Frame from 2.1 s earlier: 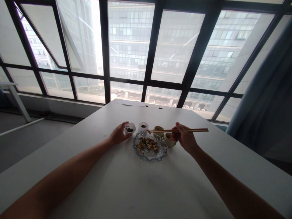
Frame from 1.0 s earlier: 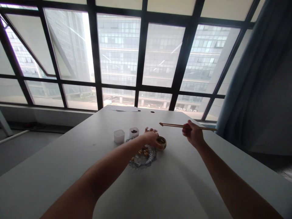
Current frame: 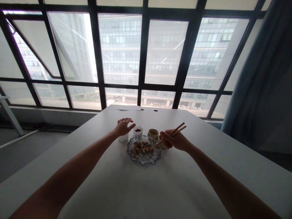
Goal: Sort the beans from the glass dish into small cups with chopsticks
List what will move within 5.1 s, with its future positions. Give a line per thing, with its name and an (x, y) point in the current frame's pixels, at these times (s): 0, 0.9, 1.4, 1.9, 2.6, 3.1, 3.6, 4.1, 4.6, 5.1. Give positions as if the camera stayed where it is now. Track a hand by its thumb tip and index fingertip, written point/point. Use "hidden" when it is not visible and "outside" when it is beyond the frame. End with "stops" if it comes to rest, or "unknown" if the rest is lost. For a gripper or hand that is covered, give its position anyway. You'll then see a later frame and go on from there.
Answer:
pair of wooden chopsticks: (169, 136) (166, 137) (161, 141) (164, 138) (173, 131) (171, 132) (170, 141) (173, 171) stops
left hand: (135, 124)/(133, 123) (126, 133)/(123, 129) (126, 133)/(123, 129) (126, 133)/(123, 129) (127, 136)/(123, 129) (126, 140)/(124, 129) stops
right hand: (160, 133)/(163, 141) (158, 131)/(161, 140) (152, 137)/(157, 146) (157, 131)/(160, 141) (171, 123)/(170, 129) (168, 122)/(167, 130) (169, 133)/(166, 141) (166, 167)/(162, 171) stops

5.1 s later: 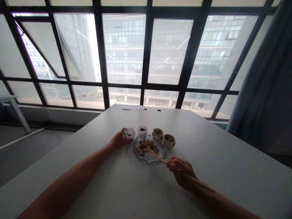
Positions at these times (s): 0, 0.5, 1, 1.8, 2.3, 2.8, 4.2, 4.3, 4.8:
pair of wooden chopsticks: (180, 171) (180, 172) (180, 172) (181, 171) (181, 159) (182, 156) (197, 145) (196, 144) (183, 131)
left hand: (131, 140)/(128, 130) (130, 137)/(130, 128) (132, 137)/(126, 125) (147, 134)/(145, 125) (145, 132)/(148, 122) (155, 132)/(151, 123) (160, 139)/(158, 128) (161, 139)/(159, 130) (143, 124)/(139, 120)
right hand: (172, 165)/(167, 169) (171, 165)/(167, 170) (172, 165)/(168, 170) (173, 163)/(169, 169) (172, 149)/(168, 159) (172, 147)/(170, 157) (189, 135)/(183, 143) (188, 135)/(183, 142) (176, 125)/(173, 132)

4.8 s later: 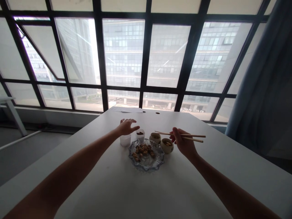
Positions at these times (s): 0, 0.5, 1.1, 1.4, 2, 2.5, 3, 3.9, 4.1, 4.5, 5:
pair of wooden chopsticks: (180, 136) (163, 145) (165, 155) (167, 155) (168, 152) (182, 150) (184, 153) (182, 158) (182, 155) (177, 142) (171, 137)
left hand: (140, 127)/(137, 123) (128, 131)/(127, 130) (127, 131)/(127, 132) (127, 132)/(127, 132) (127, 132)/(128, 133) (129, 137)/(127, 131) (131, 141)/(126, 133) (131, 137)/(127, 125) (138, 136)/(136, 125) (141, 137)/(144, 124) (143, 136)/(143, 124)
right hand: (173, 129)/(170, 136) (156, 139)/(156, 148) (151, 152)/(160, 164) (154, 151)/(161, 163) (157, 148)/(160, 159) (180, 140)/(177, 148) (182, 143)/(177, 151) (177, 149)/(172, 155) (178, 145)/(173, 152) (171, 134)/(167, 140) (163, 131)/(163, 140)

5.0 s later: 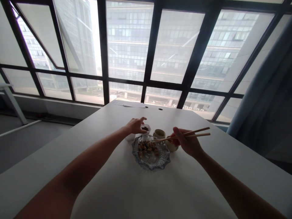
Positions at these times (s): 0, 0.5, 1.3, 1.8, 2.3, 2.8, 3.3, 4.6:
pair of wooden chopsticks: (181, 136) (177, 146) (192, 156) (191, 157) (191, 161) (192, 158) (192, 155) (174, 143)
left hand: (146, 133)/(147, 120) (137, 126)/(134, 121) (131, 132)/(128, 126) (132, 137)/(128, 127) stops
right hand: (173, 129)/(171, 139) (167, 143)/(171, 153) (189, 144)/(183, 151) (190, 147)/(183, 153) (187, 151)/(180, 157) (190, 148)/(183, 154) (189, 143)/(182, 150) (166, 136)/(163, 145)

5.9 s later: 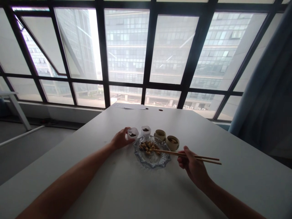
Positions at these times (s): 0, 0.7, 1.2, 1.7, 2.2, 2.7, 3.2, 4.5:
pair of wooden chopsticks: (186, 156) (187, 171) (187, 171) (187, 170) (218, 151) (216, 151) (201, 149) (179, 149)
right hand: (183, 146)/(179, 153) (176, 163)/(171, 170) (176, 163)/(172, 170) (177, 162)/(171, 169) (207, 139)/(201, 143) (205, 139)/(199, 144) (192, 140)/(189, 148) (169, 143)/(171, 153)

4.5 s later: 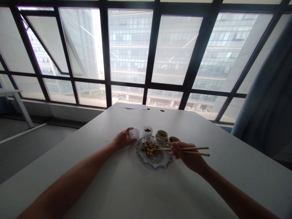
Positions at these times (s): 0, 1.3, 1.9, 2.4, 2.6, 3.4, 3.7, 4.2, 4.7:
pair of wooden chopsticks: (182, 150) (182, 148) (172, 158) (181, 146) (180, 148) (181, 143) (184, 149) (186, 149) (183, 142)
right hand: (172, 144)/(174, 154) (174, 142)/(173, 149) (162, 156)/(162, 159) (174, 139)/(172, 146) (172, 140)/(171, 148) (179, 135)/(175, 141) (176, 142)/(173, 150) (177, 142)/(173, 148) (181, 133)/(177, 140)

